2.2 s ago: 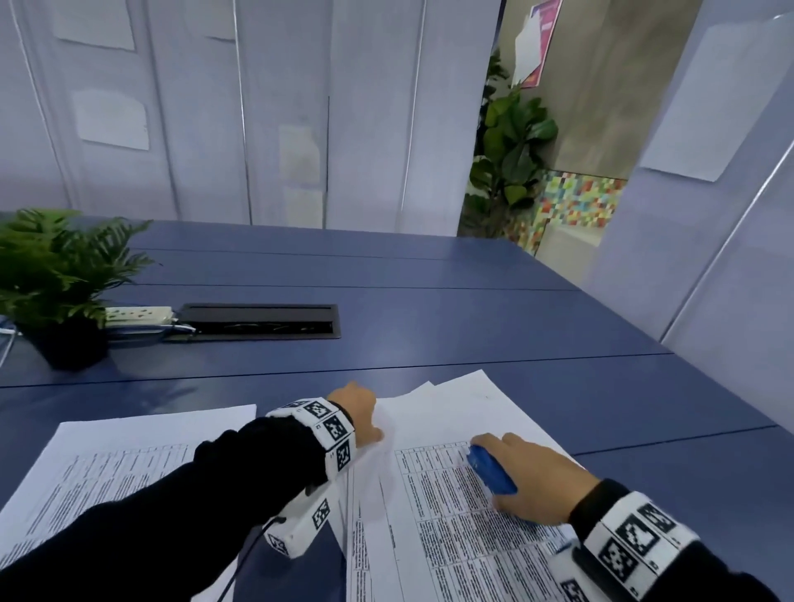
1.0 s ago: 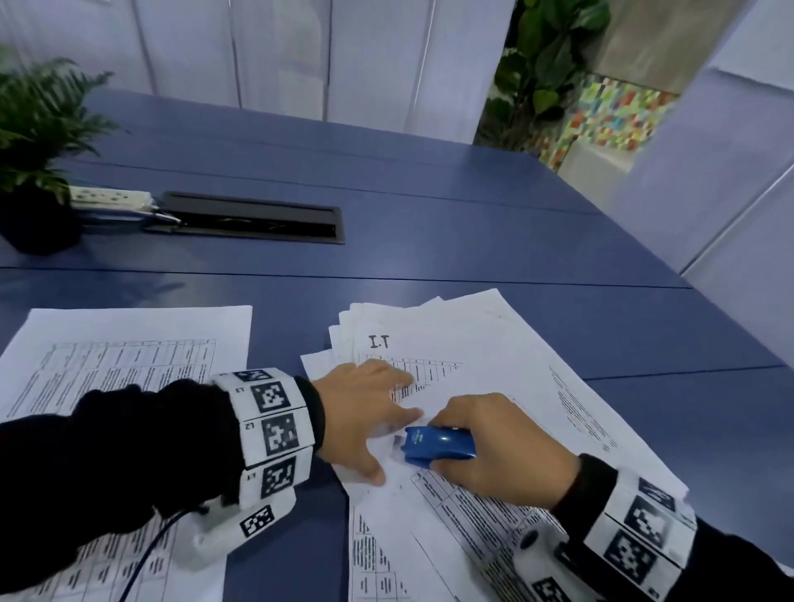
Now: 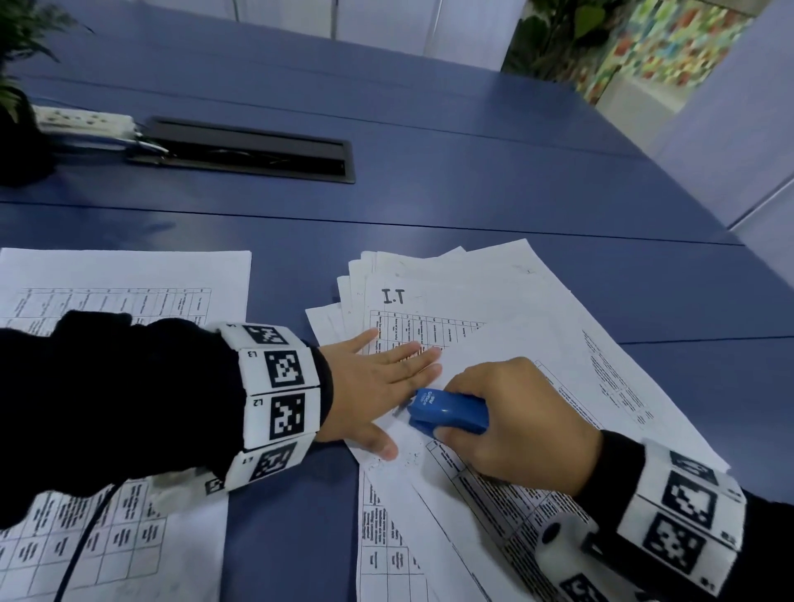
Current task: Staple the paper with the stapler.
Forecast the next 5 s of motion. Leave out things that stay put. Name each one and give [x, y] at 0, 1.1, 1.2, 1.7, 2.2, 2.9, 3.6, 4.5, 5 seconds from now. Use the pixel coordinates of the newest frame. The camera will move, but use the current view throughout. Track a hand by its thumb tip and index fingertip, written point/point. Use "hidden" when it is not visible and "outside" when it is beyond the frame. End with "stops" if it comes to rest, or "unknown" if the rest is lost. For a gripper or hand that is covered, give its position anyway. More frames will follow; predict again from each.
blue stapler: [450, 412] [445, 420] [446, 420] [477, 374] [505, 371] stops
left hand: [403, 451]/[439, 361] [401, 453]/[436, 358] [402, 452]/[437, 357] [402, 454]/[442, 350] [401, 439]/[427, 385] [392, 435]/[425, 386] [393, 436]/[407, 395] [391, 435]/[410, 398] [391, 436]/[420, 393]
right hand: [438, 426]/[464, 426] [424, 413]/[453, 413] [425, 412]/[450, 412] [465, 381]/[456, 340] [436, 399]/[415, 396] [428, 396]/[429, 406] [426, 417]/[406, 403] [420, 393]/[423, 403] [435, 405]/[420, 404]

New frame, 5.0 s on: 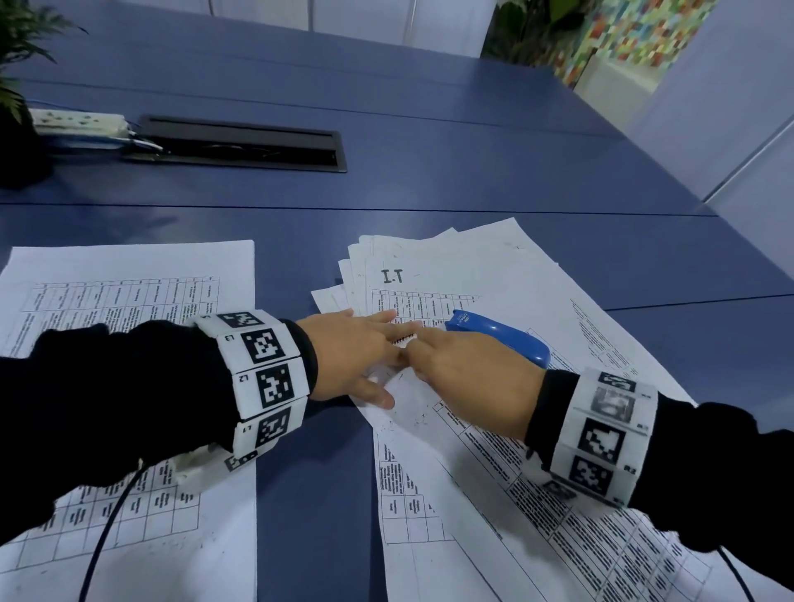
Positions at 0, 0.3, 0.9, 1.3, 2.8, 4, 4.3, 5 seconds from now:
blue stapler: [501, 336] [501, 336] [501, 336] [501, 336] [501, 336] [452, 377] [440, 378] [428, 383]
left hand: [399, 402]/[423, 363] [400, 401]/[433, 352] [399, 403]/[421, 365] [398, 403]/[430, 346] [398, 403]/[430, 344] [395, 405]/[430, 342] [397, 393]/[431, 349] [393, 394]/[433, 351]
right hand: [439, 371]/[424, 372] [413, 370]/[413, 372] [420, 364]/[423, 373] [434, 363]/[435, 373] [473, 335]/[468, 340] [447, 391]/[422, 353] [437, 393]/[406, 354] [429, 403]/[411, 369]

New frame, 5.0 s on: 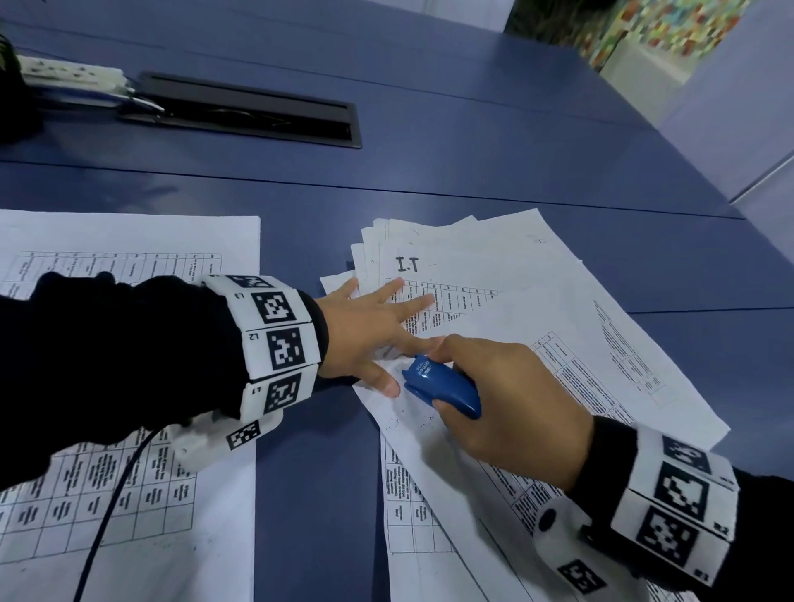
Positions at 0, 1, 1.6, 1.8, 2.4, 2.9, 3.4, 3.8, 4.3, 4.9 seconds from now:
blue stapler: [444, 386] [434, 382] [418, 383] [409, 382] [407, 385] [549, 327] [562, 328] [572, 329] stops
left hand: [403, 391]/[446, 347] [401, 393]/[443, 352] [402, 394]/[447, 349] [403, 395]/[450, 345] [402, 394]/[448, 343] [398, 391]/[445, 337] [399, 392]/[438, 322] [401, 393]/[432, 312] stops
right hand: [442, 405]/[425, 368] [435, 401]/[427, 369] [452, 420]/[430, 385] [459, 426]/[435, 394] [467, 407]/[434, 395] [533, 330]/[532, 298] [512, 339]/[506, 336] [492, 369]/[487, 371] [491, 355]/[490, 356] [498, 350]/[493, 339]

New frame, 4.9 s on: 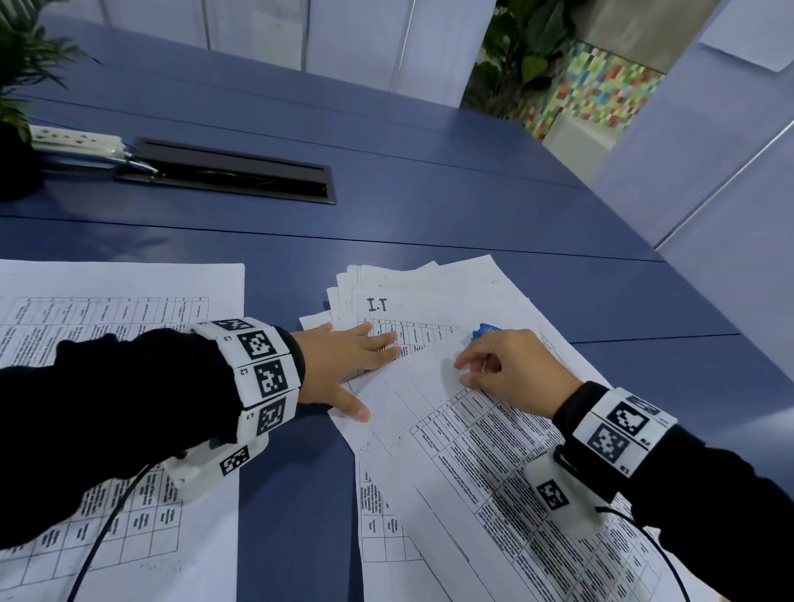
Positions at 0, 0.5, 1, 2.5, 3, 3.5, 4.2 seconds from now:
left hand: [373, 415]/[402, 345] [373, 414]/[402, 344] [359, 413]/[394, 358] [353, 416]/[385, 368] [353, 416]/[390, 369] [353, 412]/[388, 348] [354, 422]/[394, 365]
right hand: [459, 376]/[454, 367] [461, 372]/[462, 382] [381, 382]/[384, 394] [367, 378]/[365, 382] [361, 392]/[359, 390] [364, 385]/[360, 386] [366, 382]/[364, 384]

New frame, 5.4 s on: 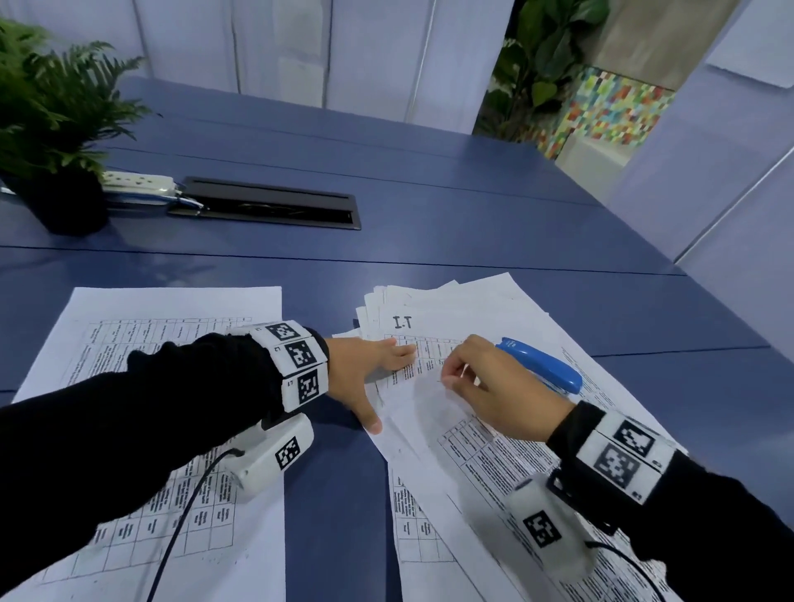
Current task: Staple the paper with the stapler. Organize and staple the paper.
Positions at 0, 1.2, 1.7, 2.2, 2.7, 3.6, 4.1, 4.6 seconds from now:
blue stapler: [542, 365] [542, 365] [542, 365] [542, 365] [542, 365] [535, 321] hidden hidden
set of printed table sheets: [521, 478] [521, 478] [521, 478] [521, 478] [521, 478] [541, 470] [538, 425] [501, 137]

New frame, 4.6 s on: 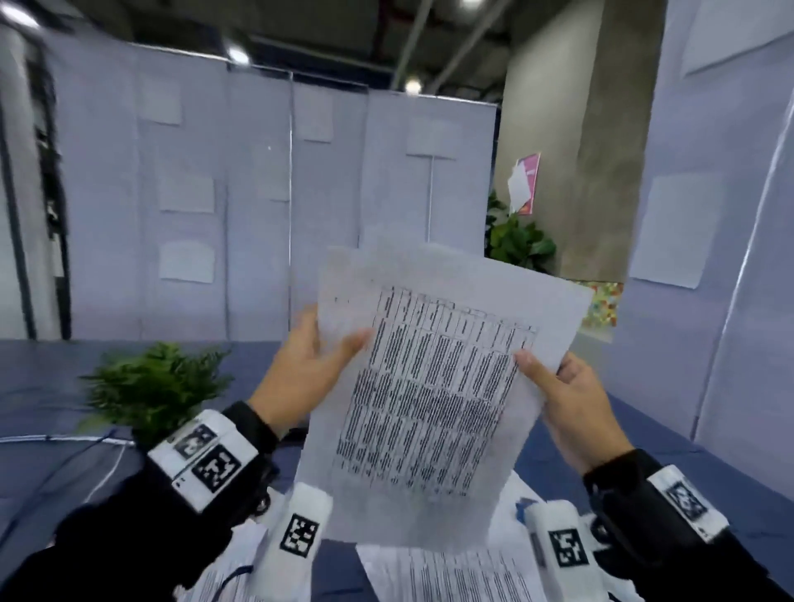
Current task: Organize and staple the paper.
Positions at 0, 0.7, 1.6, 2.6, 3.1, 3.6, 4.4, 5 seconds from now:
blue stapler: hidden hidden [536, 515] [536, 515] [541, 515] [523, 360] [274, 297] [273, 298]
set of printed table sheets: [428, 397] [379, 457] [360, 463] [365, 467] [355, 467] [346, 466] [357, 442] [359, 444]
left hand: [370, 326]/[359, 298] [327, 407]/[316, 362] [297, 404]/[299, 382] [306, 402]/[303, 381] unknown
right hand: [519, 354]/[512, 331] [439, 409]/[457, 371] [428, 420]/[435, 396] [500, 474]/[503, 450] [547, 533]/[553, 522] [498, 341]/[511, 335] [326, 280]/[342, 282] [338, 270]/[346, 297]

